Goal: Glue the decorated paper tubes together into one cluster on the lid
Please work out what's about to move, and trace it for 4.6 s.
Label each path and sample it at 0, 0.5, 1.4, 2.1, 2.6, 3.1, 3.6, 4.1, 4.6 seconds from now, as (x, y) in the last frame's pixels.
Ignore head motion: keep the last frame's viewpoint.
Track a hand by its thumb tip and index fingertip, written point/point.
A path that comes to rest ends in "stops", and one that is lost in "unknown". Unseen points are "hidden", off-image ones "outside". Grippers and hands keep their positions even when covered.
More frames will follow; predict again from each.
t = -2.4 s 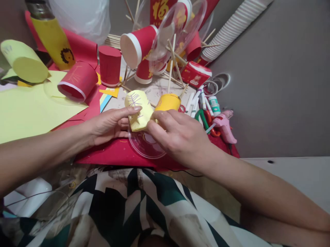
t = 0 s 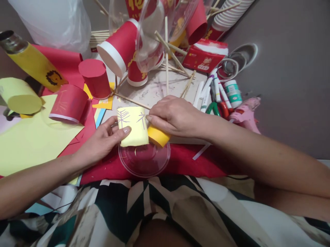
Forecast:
pale yellow decorated paper tube: (133, 126) (133, 127) (129, 123) (128, 119) (128, 123) (154, 89) (141, 97) (122, 101) (122, 110)
left hand: (136, 132)/(132, 118) (137, 132)/(131, 124) (125, 144)/(129, 120) (122, 140)/(125, 115) (123, 136)/(124, 114) (103, 119)/(101, 98) (114, 100)/(120, 98) (115, 101)/(105, 58) (125, 102)/(122, 60)
right hand: (148, 118)/(157, 126) (141, 140)/(146, 143) (141, 137)/(141, 136) (140, 147)/(136, 126) (135, 142)/(114, 111) (170, 76)/(135, 80) (160, 83)/(130, 96) (174, 85)/(156, 42) (139, 117)/(132, 81)

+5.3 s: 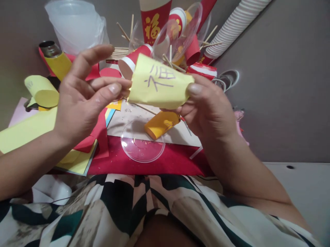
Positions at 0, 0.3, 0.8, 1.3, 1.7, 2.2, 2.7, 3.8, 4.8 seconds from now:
pale yellow decorated paper tube: (160, 84) (153, 92) (120, 94) (130, 99) (136, 114) (142, 125) (139, 126) stops
golden yellow paper tube: (162, 124) (162, 124) (162, 124) (163, 117) (166, 116) (168, 118) (167, 118) stops
left hand: (126, 88)/(118, 55) (128, 85)/(129, 86) (120, 96)/(110, 99) (122, 101)/(124, 97) (135, 116)/(136, 108) (147, 124)/(139, 132) (139, 128)/(139, 132) (138, 127)/(141, 134) (131, 131)/(141, 130)
right hand: (182, 87)/(169, 81) (171, 109)/(171, 88) (151, 127)/(148, 102) (153, 135)/(146, 131) (156, 135)/(151, 132) (159, 132)/(156, 138) (165, 136)/(155, 138) (155, 137)/(154, 139) (153, 139)/(150, 140)

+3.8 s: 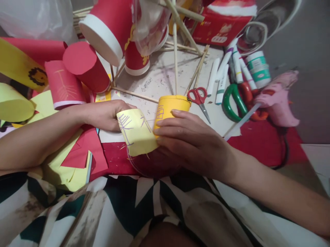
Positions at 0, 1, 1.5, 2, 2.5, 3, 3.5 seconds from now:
pale yellow decorated paper tube: (137, 132) (138, 129) (138, 129) (138, 121) (134, 117) (134, 116) (125, 115)
golden yellow paper tube: (171, 114) (171, 115) (171, 115) (175, 113) (173, 120) (159, 104) (159, 104)
left hand: (134, 132)/(140, 140) (127, 137)/(140, 133) (130, 135)/(142, 131) (127, 125)/(141, 115) (138, 162)/(158, 143) (143, 166)/(161, 139) (122, 155)/(124, 150)
right hand: (160, 143)/(158, 146) (157, 144)/(153, 146) (157, 145)/(153, 146) (161, 143)/(151, 141) (194, 131)/(193, 117) (195, 134)/(192, 122) (184, 138)/(182, 131)

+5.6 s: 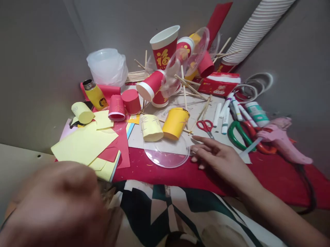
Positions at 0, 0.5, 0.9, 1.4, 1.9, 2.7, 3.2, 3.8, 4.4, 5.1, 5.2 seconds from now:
red decorated paper tube with white rim: (117, 108) (116, 103) (135, 118) (190, 161) (208, 155) (192, 158) (192, 155) (194, 154) (195, 148) (191, 144) (191, 144)
right hand: (188, 146)/(189, 139) (201, 154)/(196, 145) (212, 150)/(206, 148) (200, 158)/(180, 139) (206, 152)/(195, 142) (191, 152)/(188, 149) (191, 149)/(186, 146) (204, 164)/(213, 141) (205, 154)/(208, 140) (203, 148)/(204, 134) (203, 148)/(204, 134)

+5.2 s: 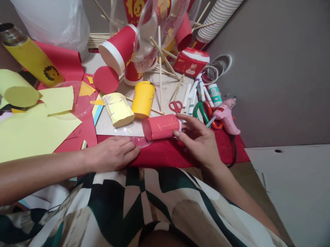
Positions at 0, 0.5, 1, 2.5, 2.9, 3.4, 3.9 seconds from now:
red decorated paper tube with white rim: (162, 128) (161, 127) (159, 125) (159, 125) (159, 125) (159, 125) (167, 121)
pink hot glue gun: (226, 115) (226, 115) (226, 115) (224, 110) (223, 111) (246, 110) (268, 122)
left hand: (131, 154)/(138, 150) (133, 152)/(145, 147) (133, 149)/(148, 143) (131, 149)/(145, 144) (132, 151)/(143, 147) (133, 152)/(138, 151) (169, 147)/(188, 115)
right hand: (172, 130)/(173, 116) (169, 130)/(173, 114) (171, 127)/(171, 112) (217, 120)/(224, 115) (219, 120)/(224, 114) (235, 117)/(259, 115) (247, 122)/(229, 125)

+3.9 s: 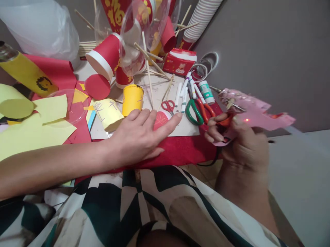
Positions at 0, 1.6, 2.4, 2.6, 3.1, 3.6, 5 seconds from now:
red decorated paper tube with white rim: (159, 121) (115, 108) (152, 116) (154, 121) (150, 118) (148, 110) (151, 117)
pink hot glue gun: (250, 115) (207, 134) (253, 72) (251, 77) (242, 76) (261, 73) (240, 73)
left hand: (162, 147)/(176, 115) (105, 97)/(118, 104) (133, 99)/(149, 109) (137, 109)/(163, 130) (143, 110)/(155, 121) (150, 126)/(151, 115) (134, 96)/(167, 127)
right hand: (231, 117)/(217, 121) (170, 143)/(166, 143) (179, 104)/(184, 101) (181, 107)/(182, 107) (175, 106)/(183, 104) (184, 106)/(189, 104) (178, 108)/(182, 109)

